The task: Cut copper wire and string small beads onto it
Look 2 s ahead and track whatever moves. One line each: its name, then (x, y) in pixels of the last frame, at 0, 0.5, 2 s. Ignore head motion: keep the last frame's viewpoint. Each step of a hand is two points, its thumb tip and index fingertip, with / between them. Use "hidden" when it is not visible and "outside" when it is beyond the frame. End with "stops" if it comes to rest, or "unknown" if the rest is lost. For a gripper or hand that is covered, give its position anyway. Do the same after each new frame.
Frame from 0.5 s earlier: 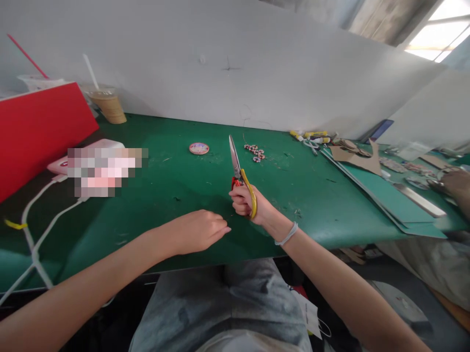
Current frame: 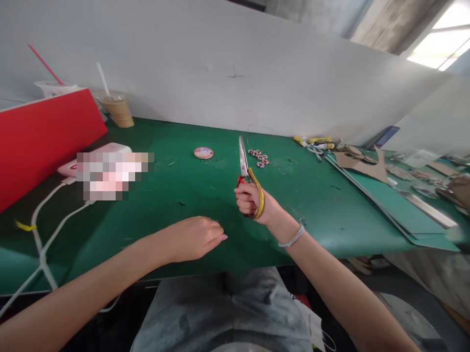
red and yellow handled scissors: (245, 174) (238, 183) (238, 184)
right hand: (233, 192)/(250, 194) (227, 201)/(243, 204) (229, 202)/(244, 204)

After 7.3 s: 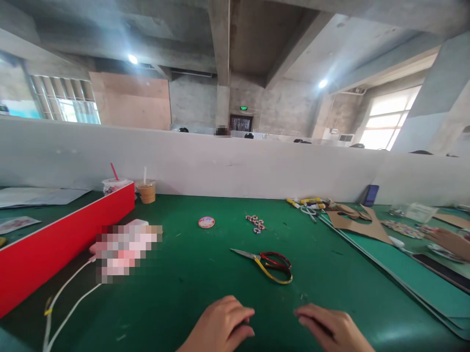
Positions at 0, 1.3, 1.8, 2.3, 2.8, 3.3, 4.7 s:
thin copper wire: hidden (245, 226) (233, 227) (228, 238) (224, 283) (246, 291) (225, 285)
left hand: (253, 326)/(257, 316) (242, 240)/(244, 258) (228, 224)/(231, 225) (228, 229)/(233, 230) (231, 231)/(236, 228) (247, 245)/(252, 253) (231, 226)/(236, 231)
right hand: (304, 317)/(296, 318) (261, 216)/(256, 213) (231, 243)/(230, 250) (232, 247)/(232, 246) (232, 246)/(230, 249) (242, 233)/(241, 237) (242, 234)/(233, 246)

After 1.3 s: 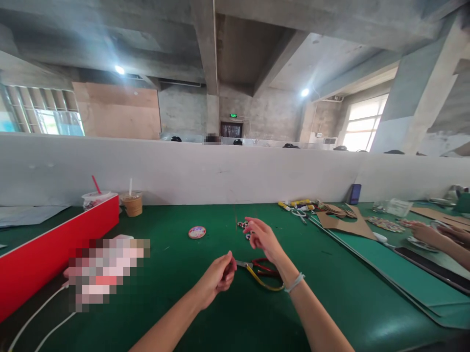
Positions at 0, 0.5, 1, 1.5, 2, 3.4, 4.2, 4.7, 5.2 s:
thin copper wire: (236, 235) (224, 236) (219, 248) (214, 298) (238, 304) (215, 301) (201, 277) (205, 282) (206, 283)
left hand: (232, 250)/(235, 269) (218, 234)/(222, 234) (218, 239)/(224, 239) (221, 241)/(226, 237) (237, 255)/(242, 263) (220, 236)/(226, 240) (174, 228)/(176, 229) (181, 227)/(182, 228) (183, 228)/(185, 229)
right hand: (251, 223)/(246, 220) (222, 253)/(221, 261) (222, 258)/(223, 257) (223, 257)/(221, 260) (232, 243)/(231, 246) (232, 243)/(223, 257) (229, 302)/(225, 284) (239, 319)/(235, 310) (235, 326)/(233, 320)

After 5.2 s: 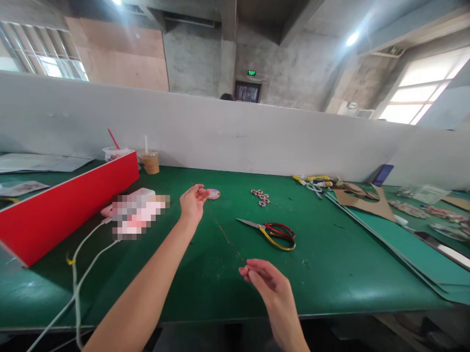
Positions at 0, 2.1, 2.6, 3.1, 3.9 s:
thin copper wire: (223, 234) (216, 253) (218, 257) (223, 252) (231, 240)
left hand: (199, 185)/(201, 186) (211, 187)/(210, 190) (207, 185)/(204, 190) (207, 186)/(203, 190) (202, 183)/(198, 185)

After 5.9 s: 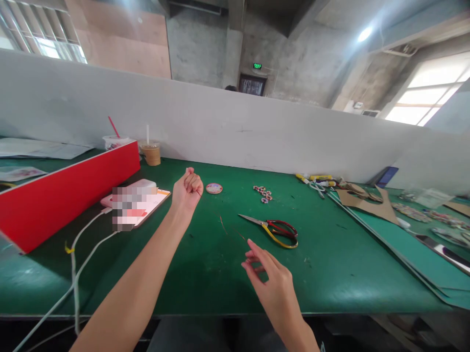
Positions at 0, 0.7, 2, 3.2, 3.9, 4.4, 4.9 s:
red and yellow handled scissors: (266, 225) (266, 225) (266, 225) (266, 225) (266, 225) (263, 221) (269, 214)
thin copper wire: (223, 225) (226, 227) (230, 227) (238, 232) (276, 231) (262, 220) (250, 211)
left hand: (190, 171)/(186, 172) (189, 170)/(185, 171) (189, 170)/(184, 172) (192, 167)/(197, 171) (275, 231)/(278, 244) (259, 215)/(262, 226) (239, 209)/(243, 208)
right hand: (250, 263)/(247, 242) (256, 259)/(252, 253) (256, 256)/(255, 253) (266, 261)/(264, 269) (280, 225)/(279, 232) (272, 226)/(275, 224) (273, 226)/(279, 219)

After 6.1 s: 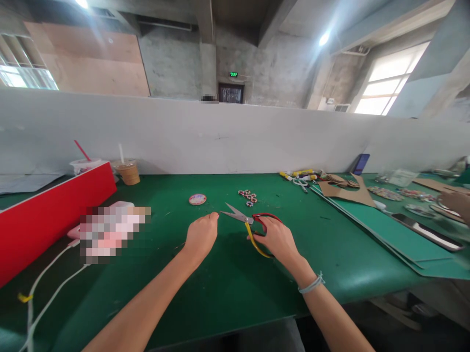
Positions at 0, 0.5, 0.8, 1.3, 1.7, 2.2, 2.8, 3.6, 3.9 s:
red and yellow handled scissors: (248, 220) (247, 221) (245, 223) (244, 224) (243, 227) (259, 224) (268, 220) stops
left hand: (216, 219)/(216, 221) (216, 221)/(218, 221) (216, 226)/(221, 223) (218, 229)/(222, 225) (218, 231)/(223, 227) (224, 221)/(228, 225) (241, 226)/(247, 228) (232, 255)/(238, 260) (229, 258)/(236, 262)
right hand: (250, 235)/(257, 218) (251, 234)/(255, 220) (251, 236)/(254, 222) (250, 236)/(253, 224) (251, 239)/(255, 232) (264, 233)/(271, 233) (254, 235)/(248, 232) (258, 253)/(255, 256) (270, 230)/(271, 230)

